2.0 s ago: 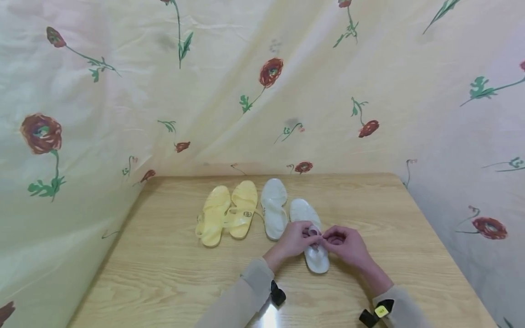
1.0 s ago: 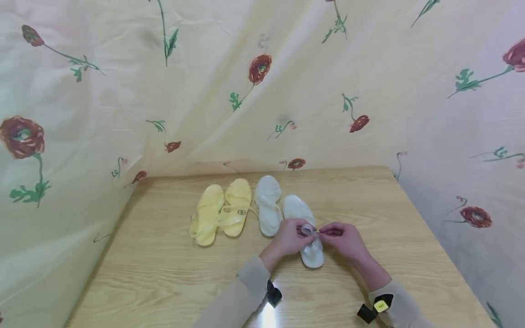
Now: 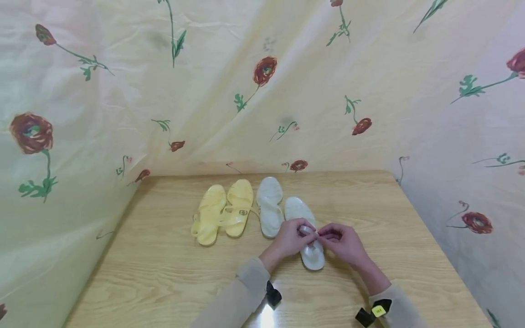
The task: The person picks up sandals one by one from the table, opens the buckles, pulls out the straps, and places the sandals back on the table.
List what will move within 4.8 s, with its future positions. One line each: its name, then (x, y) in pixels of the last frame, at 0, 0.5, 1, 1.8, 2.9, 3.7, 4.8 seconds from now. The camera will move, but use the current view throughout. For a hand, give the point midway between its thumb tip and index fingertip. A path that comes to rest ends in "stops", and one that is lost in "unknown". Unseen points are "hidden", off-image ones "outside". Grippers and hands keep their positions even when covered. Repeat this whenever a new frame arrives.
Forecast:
right hand: (326, 236) (331, 233) (341, 235) (340, 234) (324, 238) (327, 237) (330, 240)

